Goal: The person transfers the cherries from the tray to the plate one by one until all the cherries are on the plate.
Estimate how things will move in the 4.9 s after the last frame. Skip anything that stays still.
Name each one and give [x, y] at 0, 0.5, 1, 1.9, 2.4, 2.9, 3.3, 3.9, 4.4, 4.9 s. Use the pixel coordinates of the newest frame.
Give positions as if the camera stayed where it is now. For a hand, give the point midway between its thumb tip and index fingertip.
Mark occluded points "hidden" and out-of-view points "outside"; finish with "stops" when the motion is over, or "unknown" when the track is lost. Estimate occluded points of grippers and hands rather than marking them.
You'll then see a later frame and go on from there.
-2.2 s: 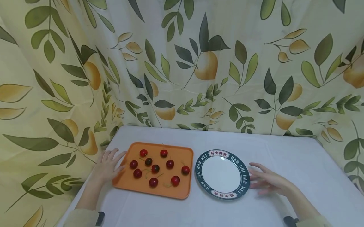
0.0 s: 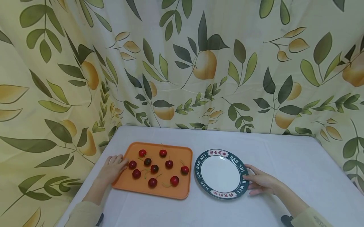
dark red cherry: [133, 165] [133, 164] [136, 157] [181, 142] [204, 145] [220, 152] [225, 156] [227, 161] stops
left hand: [134, 164] [134, 165] [136, 159] [180, 143] [204, 146] [220, 152] [225, 155] [229, 159] [230, 158] [231, 156]

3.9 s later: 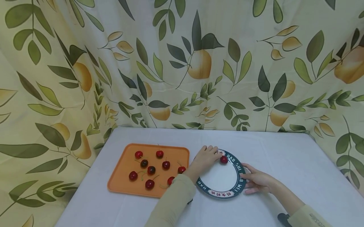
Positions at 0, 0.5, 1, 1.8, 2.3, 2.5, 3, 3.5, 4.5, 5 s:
left hand: [225, 158] [227, 157] [227, 155] [212, 155] [187, 156] [177, 154] [157, 153] [151, 156] [139, 154] [137, 155]

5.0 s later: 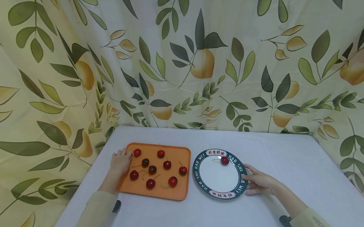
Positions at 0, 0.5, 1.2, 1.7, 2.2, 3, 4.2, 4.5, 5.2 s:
bright red cherry: [137, 153] [138, 153] [158, 141] [179, 137] [195, 140] [212, 152] [216, 162] stops
left hand: [138, 154] [140, 154] [158, 143] [179, 139] [194, 143] [212, 152] [217, 158] [216, 156] [203, 150]

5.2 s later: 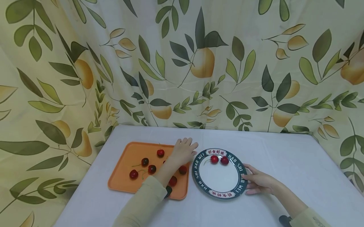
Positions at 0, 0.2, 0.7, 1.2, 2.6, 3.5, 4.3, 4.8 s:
blackish red cherry: [144, 162] [144, 162] [144, 162] [144, 162] [144, 162] [164, 153] [205, 153] [221, 156]
left hand: [203, 150] [194, 149] [169, 149] [148, 155] [142, 165] [158, 155] [199, 155] [217, 159]

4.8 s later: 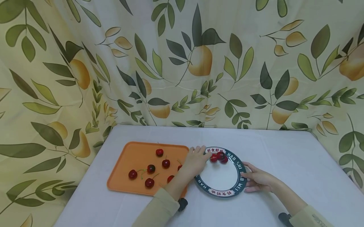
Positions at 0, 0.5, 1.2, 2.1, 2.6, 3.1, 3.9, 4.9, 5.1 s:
blackish red cherry: [220, 155] [229, 162] [231, 165] stops
left hand: [216, 157] [225, 163] [226, 164] [222, 159] [209, 158] [185, 154] [162, 146] [160, 151] [159, 151]

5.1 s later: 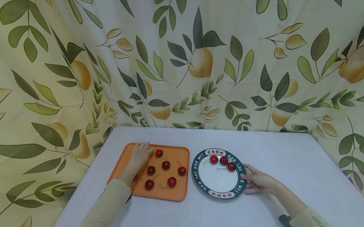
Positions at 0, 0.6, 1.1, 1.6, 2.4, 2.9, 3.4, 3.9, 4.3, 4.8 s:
bright red cherry: [159, 153] [163, 149] [181, 147] [201, 150] [218, 158] [221, 163] [218, 165] stops
left hand: [159, 152] [162, 147] [179, 146] [198, 150] [216, 156] [218, 160] [217, 162] [217, 161] [217, 158] [203, 158]

